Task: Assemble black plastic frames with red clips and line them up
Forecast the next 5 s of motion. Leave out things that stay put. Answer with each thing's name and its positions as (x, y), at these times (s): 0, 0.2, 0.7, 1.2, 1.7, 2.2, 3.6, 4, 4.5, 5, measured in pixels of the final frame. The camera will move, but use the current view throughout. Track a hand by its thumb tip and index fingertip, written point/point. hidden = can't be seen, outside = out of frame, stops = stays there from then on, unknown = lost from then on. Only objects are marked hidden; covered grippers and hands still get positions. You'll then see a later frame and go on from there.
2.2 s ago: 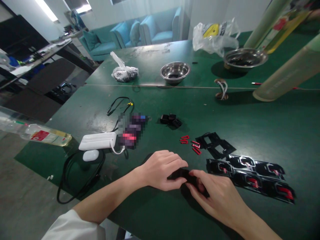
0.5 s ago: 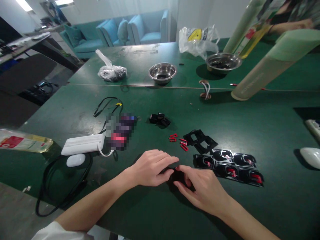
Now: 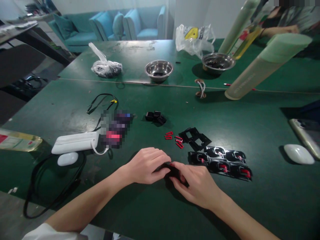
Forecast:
left hand: (169, 169)/(170, 164) (170, 175)/(167, 168) (169, 174)/(168, 169) (168, 174)/(168, 169) (169, 174)/(168, 168) (169, 174)/(169, 167) (168, 173)/(168, 166) (165, 174)/(168, 166) stops

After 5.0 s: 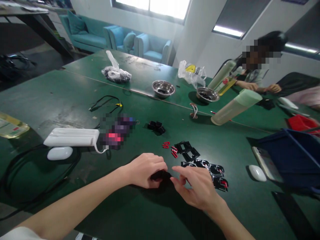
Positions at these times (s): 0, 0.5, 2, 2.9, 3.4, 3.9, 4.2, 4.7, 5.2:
flat black plastic frame: (183, 147) (183, 147) (183, 147) (184, 147) (185, 147) (185, 148) (186, 147) (188, 148) (184, 153)
right hand: (174, 176)/(173, 170) (209, 147)/(212, 140) (192, 149)/(187, 141) (192, 151)/(185, 141) (192, 151)/(186, 142) (192, 151)/(187, 143) (193, 152)/(189, 143) (190, 154)/(191, 146) (187, 162)/(190, 153)

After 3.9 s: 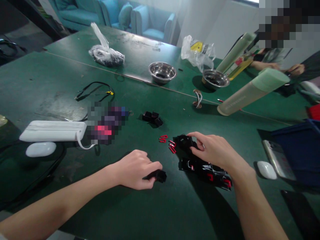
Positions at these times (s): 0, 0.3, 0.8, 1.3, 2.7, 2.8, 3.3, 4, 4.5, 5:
black plastic housing with red clip: (158, 175) (158, 175) (159, 175) (158, 172) (157, 179) (158, 179) (162, 181) stops
flat black plastic frame: (186, 141) (186, 141) (189, 143) (184, 153) (171, 183) (170, 183) (170, 182) (166, 183) (164, 181) (164, 180)
left hand: (153, 176)/(158, 170) (153, 176)/(158, 170) (153, 176)/(158, 171) (153, 175)/(158, 167) (157, 185)/(158, 172) (160, 192)/(160, 171) (158, 187)/(160, 173) (160, 190)/(161, 172) (160, 190)/(161, 171) (162, 192)/(160, 170)
right hand: (193, 146)/(188, 136) (194, 146)/(189, 137) (190, 149)/(192, 140) (186, 160)/(189, 149) (170, 190)/(171, 179) (169, 190)/(170, 179) (169, 187)/(171, 177) (167, 189)/(168, 177) (164, 189)/(166, 174) (165, 187)/(165, 174)

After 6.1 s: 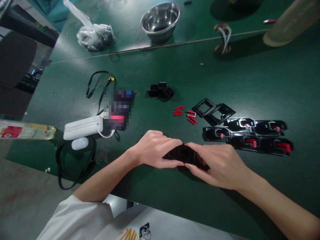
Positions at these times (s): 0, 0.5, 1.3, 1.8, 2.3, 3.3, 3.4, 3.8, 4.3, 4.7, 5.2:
left hand: (185, 164)/(180, 146) (185, 164)/(180, 146) (185, 163)/(180, 145) (185, 163)/(180, 145) (185, 163)/(180, 145) (185, 164)/(178, 146) (185, 164)/(178, 146) (185, 163)/(179, 146) (186, 168)/(185, 143) (180, 158)/(181, 152) (181, 151)/(181, 148)
right hand: (188, 161)/(187, 148) (188, 162)/(186, 148) (188, 161)/(187, 148) (188, 161)/(187, 148) (188, 161)/(188, 149) (189, 161)/(187, 148) (189, 161)/(187, 148) (189, 160)/(187, 148) (188, 161)/(187, 148) (188, 161)/(186, 143) (189, 159)/(186, 142)

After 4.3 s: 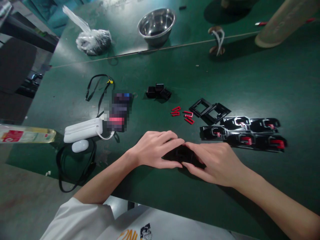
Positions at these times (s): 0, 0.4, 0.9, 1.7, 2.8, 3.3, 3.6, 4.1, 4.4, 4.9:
black plastic housing with red clip: (182, 155) (186, 153) (186, 150) (183, 149) (182, 147) stops
flat black plastic frame: (183, 155) (187, 154) (187, 152) (184, 151) stops
left hand: (184, 167)/(183, 143) (179, 158)/(179, 152) (179, 151)/(180, 148) (180, 151)/(180, 147) (182, 154)/(175, 142) (182, 153)/(177, 145) stops
right hand: (186, 160)/(185, 148) (186, 160)/(184, 143) (187, 158)/(184, 141) (191, 154)/(189, 155) (192, 152)/(190, 151) (191, 153)/(190, 148) stops

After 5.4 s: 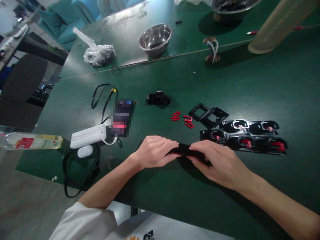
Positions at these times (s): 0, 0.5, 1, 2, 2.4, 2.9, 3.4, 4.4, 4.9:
left hand: (182, 154)/(178, 147) (182, 155)/(178, 148) (181, 154)/(178, 149) (181, 153)/(178, 150) (181, 154)/(178, 151) (182, 156)/(176, 152) stops

